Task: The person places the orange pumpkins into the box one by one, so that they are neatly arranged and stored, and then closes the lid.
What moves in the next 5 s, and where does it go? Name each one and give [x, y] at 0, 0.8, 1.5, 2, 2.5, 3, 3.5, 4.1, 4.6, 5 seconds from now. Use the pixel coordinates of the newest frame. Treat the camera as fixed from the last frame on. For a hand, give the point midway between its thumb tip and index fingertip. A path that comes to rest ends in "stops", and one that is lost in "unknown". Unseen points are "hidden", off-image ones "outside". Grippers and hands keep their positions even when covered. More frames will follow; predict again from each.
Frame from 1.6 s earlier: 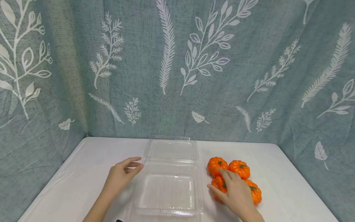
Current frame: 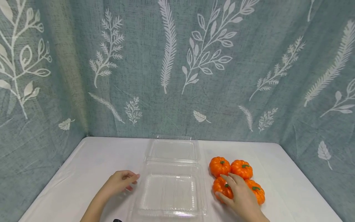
small orange pumpkin: [224, 188] [224, 188] [224, 187] [223, 187] [223, 188] [223, 188] [228, 191] [227, 189] [219, 183] [202, 178]
right hand: [210, 181] [208, 186] [209, 186] [209, 186] [210, 187] [209, 188] [215, 190] [213, 187] [208, 181] [192, 177]

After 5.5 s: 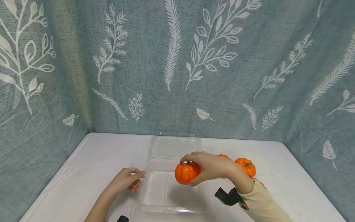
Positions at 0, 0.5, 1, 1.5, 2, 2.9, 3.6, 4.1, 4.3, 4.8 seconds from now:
small orange pumpkin: [188, 173] [175, 176] [166, 180] [164, 180] [161, 178] [161, 182] [162, 183] [162, 180] stops
right hand: [179, 173] [166, 176] [159, 181] [156, 180] [154, 178] [153, 179] [153, 181] [160, 176] [165, 174] [173, 174]

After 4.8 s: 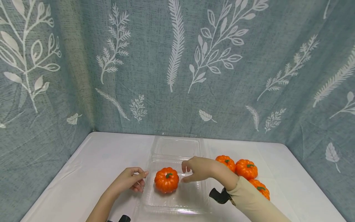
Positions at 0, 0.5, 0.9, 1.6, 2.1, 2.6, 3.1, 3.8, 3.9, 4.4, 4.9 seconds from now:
right hand: [177, 176] [182, 178] [190, 179] [205, 179] [221, 181] [236, 187] [241, 191] [242, 191] [242, 190] [240, 189] [239, 188]

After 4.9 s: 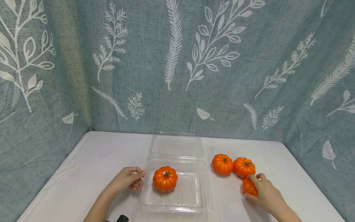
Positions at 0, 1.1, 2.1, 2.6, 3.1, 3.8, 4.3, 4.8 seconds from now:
small orange pumpkin: [255, 191] [257, 197] [261, 200] [258, 198] [245, 192] [219, 181] [194, 184] [177, 187]
right hand: [237, 185] [239, 189] [242, 192] [239, 191] [228, 187] [203, 178] [180, 181] [163, 184]

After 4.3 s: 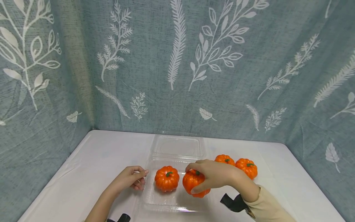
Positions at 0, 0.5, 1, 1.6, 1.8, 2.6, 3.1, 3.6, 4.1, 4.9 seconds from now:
small orange pumpkin: [196, 183] [179, 186] [173, 188] [169, 192] [167, 192] [163, 193] stops
right hand: [182, 180] [165, 183] [161, 184] [158, 186] [157, 186] [154, 185] [154, 185] [154, 185] [158, 183] [174, 182]

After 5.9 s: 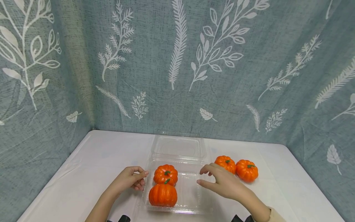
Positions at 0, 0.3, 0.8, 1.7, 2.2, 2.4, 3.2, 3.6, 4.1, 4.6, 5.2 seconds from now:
right hand: [191, 177] [199, 175] [209, 170] [215, 164] [215, 160] [215, 160] [213, 160] [212, 161] [212, 162] stops

